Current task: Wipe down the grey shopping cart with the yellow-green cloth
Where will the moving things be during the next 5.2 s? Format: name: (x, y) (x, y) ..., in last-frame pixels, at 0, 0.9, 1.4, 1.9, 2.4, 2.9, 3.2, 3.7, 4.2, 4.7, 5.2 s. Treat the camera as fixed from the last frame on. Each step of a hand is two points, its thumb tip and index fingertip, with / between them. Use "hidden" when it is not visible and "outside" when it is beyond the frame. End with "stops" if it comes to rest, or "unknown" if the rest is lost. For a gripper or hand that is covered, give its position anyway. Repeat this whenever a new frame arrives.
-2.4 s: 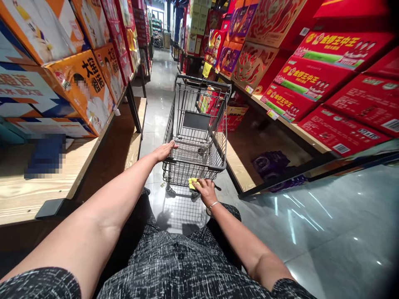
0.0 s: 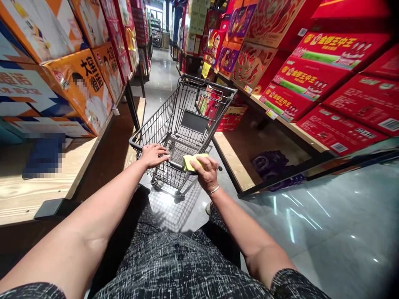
grey wire shopping cart: (182, 135) (178, 132) (178, 132) (177, 131) (184, 133) (198, 137) (204, 137) (206, 137) stops
yellow-green cloth: (193, 162) (178, 184) (177, 160) (199, 138) (199, 143) (171, 151) (170, 159) (171, 175) (175, 176) (192, 153) (161, 148)
left hand: (171, 157)/(169, 156) (164, 155)/(163, 154) (173, 159)/(172, 164) (177, 163)/(174, 168) (176, 166)/(169, 165) (163, 148)/(166, 153) (161, 143)/(166, 152) (163, 143)/(168, 156) (170, 150)/(173, 156) (162, 143)/(168, 146) (158, 140)/(162, 138)
right hand: (196, 168)/(188, 164) (184, 185)/(178, 186) (188, 162)/(177, 156) (202, 137)/(200, 139) (205, 144)/(200, 142) (180, 158)/(171, 150) (173, 169)/(164, 165) (175, 181)/(168, 180) (180, 182)/(172, 180) (197, 158)/(189, 152) (166, 153)/(161, 146)

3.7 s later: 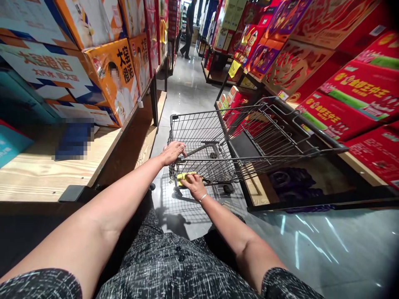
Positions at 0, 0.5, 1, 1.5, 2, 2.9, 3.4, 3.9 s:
grey wire shopping cart: (232, 145) (235, 146) (235, 148) (232, 146) (224, 150) (228, 147) (222, 151) (225, 148)
yellow-green cloth: (185, 177) (189, 179) (211, 158) (181, 148) (249, 151) (187, 178) (210, 162) (191, 174)
left hand: (184, 145)/(186, 157) (190, 152)/(191, 159) (182, 144)/(187, 147) (179, 140)/(182, 138) (180, 145)/(178, 143) (183, 149)/(183, 154) (175, 141)/(175, 149) (170, 135)/(170, 144)
right hand: (188, 184)/(181, 181) (192, 185)/(185, 181) (216, 165)/(209, 157) (185, 154)/(181, 147) (256, 161)/(250, 148) (189, 183)/(184, 180) (216, 169)/(207, 163) (197, 179)/(190, 176)

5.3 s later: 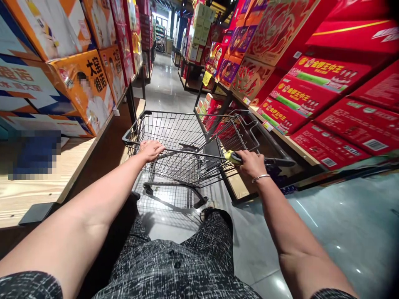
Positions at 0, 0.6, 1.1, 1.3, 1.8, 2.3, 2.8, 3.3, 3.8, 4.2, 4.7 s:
grey wire shopping cart: (196, 151) (199, 149) (200, 147) (196, 148) (195, 146) (192, 147) (191, 149) (188, 148) (185, 147) (187, 145) (189, 147)
yellow-green cloth: (232, 156) (191, 166) (177, 182) (193, 170) (195, 170) (198, 171) (191, 185) (209, 156) (220, 163) (211, 174) (190, 185)
left hand: (165, 147)/(162, 152) (180, 153)/(182, 152) (178, 152)/(179, 151) (173, 148)/(173, 150) (181, 149)/(181, 150) (180, 148)/(180, 150) (180, 148)/(180, 150) (181, 150)/(180, 150) (176, 146)/(175, 148) (202, 153)/(199, 155) (200, 151)/(198, 155)
right hand: (241, 162)/(232, 155) (195, 171)/(188, 165) (180, 184)/(177, 184) (198, 174)/(191, 170) unknown

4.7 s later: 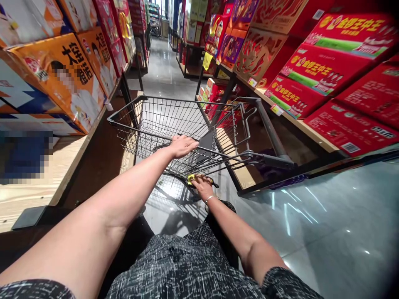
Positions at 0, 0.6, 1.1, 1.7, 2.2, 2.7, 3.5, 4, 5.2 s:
grey wire shopping cart: (187, 140) (181, 140) (181, 138) (179, 141) (176, 142) (170, 147) (170, 142) (156, 138) (161, 134)
yellow-green cloth: (191, 179) (237, 156) (276, 165) (247, 137) (216, 142) (224, 125) (234, 102) (220, 128) (214, 139)
left hand: (198, 143)/(198, 148) (196, 152)/(194, 147) (204, 161)/(204, 154) (194, 153)/(190, 157) (193, 155)/(188, 159) (191, 158)/(185, 163) (171, 139)/(173, 140) (173, 143)/(176, 128) (148, 142)/(157, 116)
right hand: (198, 184)/(191, 180) (242, 166)/(236, 151) (279, 177)/(275, 157) (257, 145)/(246, 134) (231, 142)/(213, 141) unknown

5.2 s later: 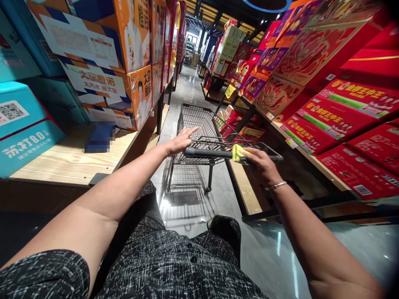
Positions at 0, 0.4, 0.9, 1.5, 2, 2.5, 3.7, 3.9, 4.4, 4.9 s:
grey wire shopping cart: (199, 141) (205, 142) (212, 141) (215, 145) (208, 143) (213, 141) (210, 137) (210, 137) (204, 141) (205, 142)
yellow-green cloth: (239, 154) (239, 150) (196, 144) (232, 149) (216, 145) (234, 154) (238, 154) (239, 147) (237, 151) (222, 158)
left hand: (190, 144)/(199, 127) (195, 129)/(197, 127) (190, 126)/(188, 129) (188, 131)/(189, 130) (174, 127)/(168, 132) (212, 146)/(214, 137) (217, 158)/(214, 153) (218, 159)/(215, 153) (222, 161)/(218, 155) (201, 149)/(196, 150)
right hand: (250, 162)/(239, 153) (245, 163)/(242, 146) (205, 153)/(195, 144) (228, 163)/(230, 146) (222, 150)/(217, 142) (242, 164)/(237, 154) (235, 156)/(238, 149) (236, 149)/(239, 142) (233, 151)/(234, 146) (220, 162)/(219, 152)

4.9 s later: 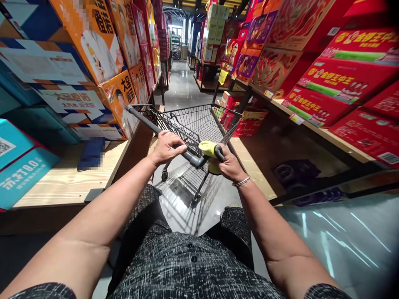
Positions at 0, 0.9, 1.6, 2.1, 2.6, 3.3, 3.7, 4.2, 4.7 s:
grey wire shopping cart: (190, 140) (198, 143) (201, 145) (206, 146) (209, 151) (200, 151) (196, 148) (189, 145) (195, 149)
yellow-green cloth: (211, 153) (159, 155) (196, 144) (228, 145) (208, 150) (197, 150) (199, 141) (173, 122) (182, 146)
left hand: (187, 148)/(183, 150) (141, 125)/(171, 129) (185, 146)/(179, 149) (180, 148)/(167, 149) (166, 137)/(158, 143) (163, 138)/(158, 143) (164, 137)/(159, 143) (154, 129)/(154, 137) (148, 121)/(144, 111)
right hand: (209, 158)/(207, 147) (172, 163)/(156, 158) (205, 154)/(196, 143) (234, 151)/(227, 143) (216, 154)/(212, 146) (206, 157)/(197, 146) (203, 148)/(197, 132) (177, 133)/(172, 118) (185, 152)/(180, 144)

